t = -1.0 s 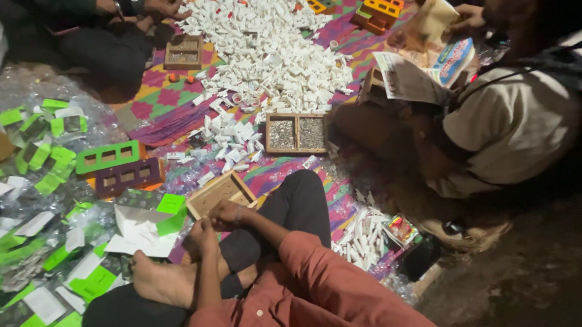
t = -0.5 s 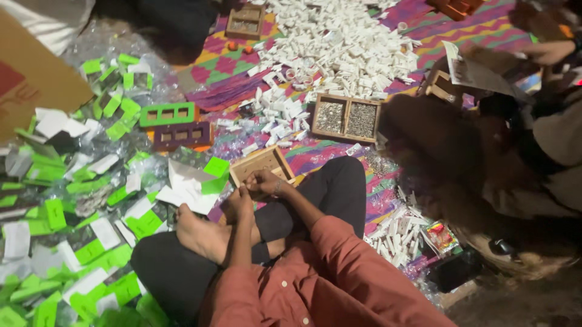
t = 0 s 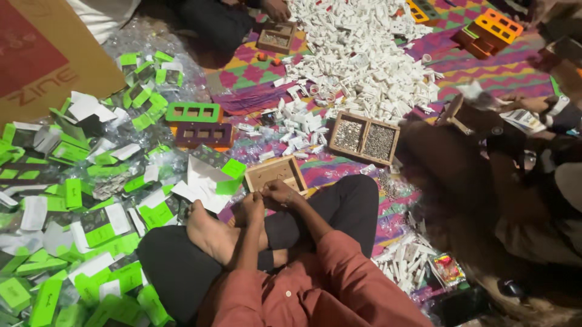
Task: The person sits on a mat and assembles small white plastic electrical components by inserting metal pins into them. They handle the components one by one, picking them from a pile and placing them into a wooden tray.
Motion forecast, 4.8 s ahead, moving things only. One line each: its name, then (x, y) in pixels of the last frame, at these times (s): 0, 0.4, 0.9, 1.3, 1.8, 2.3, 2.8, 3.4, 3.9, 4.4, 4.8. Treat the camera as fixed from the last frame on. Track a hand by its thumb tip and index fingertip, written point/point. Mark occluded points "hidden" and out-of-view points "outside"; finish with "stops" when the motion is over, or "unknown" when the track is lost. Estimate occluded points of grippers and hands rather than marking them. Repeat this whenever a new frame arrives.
left hand: (257, 186)/(259, 192) (259, 186)/(260, 193) (259, 186)/(266, 191) (260, 184)/(265, 191) (250, 183)/(252, 193) (242, 181)/(258, 171) (238, 183)/(253, 168) (249, 186)/(254, 166) (237, 188)/(247, 198) (245, 192)/(252, 201) (250, 187)/(255, 194)
right hand: (255, 188)/(258, 194) (258, 186)/(260, 194) (258, 190)/(262, 197) (257, 190)/(257, 192) (272, 180)/(270, 179) (267, 186)/(267, 186) (263, 200)/(267, 196) (265, 199)/(265, 196) (262, 203)/(266, 197) (266, 210)/(268, 202) (259, 192)/(262, 190)

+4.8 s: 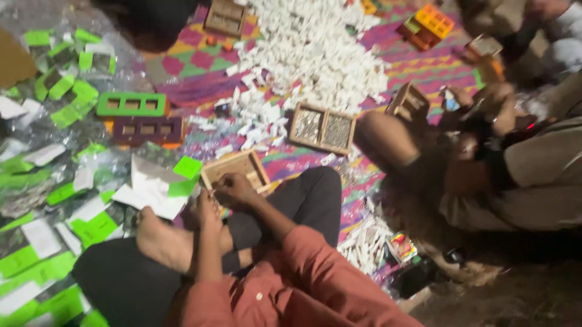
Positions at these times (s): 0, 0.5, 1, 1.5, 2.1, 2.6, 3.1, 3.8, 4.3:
left hand: (205, 184)/(211, 191) (216, 180)/(217, 177) (213, 180)/(213, 187) (213, 180)/(215, 183) (212, 181)/(215, 185) (198, 184)/(203, 187) (206, 172)/(215, 174) (207, 178)/(222, 164) (115, 253)/(121, 248)
right hand: (215, 189)/(218, 186) (212, 183)/(211, 180) (211, 185)/(217, 192) (214, 184)/(216, 189) (212, 187)/(214, 196) (214, 184)/(213, 185) (222, 168)/(218, 175) (227, 173)/(217, 174) (254, 141)/(242, 150)

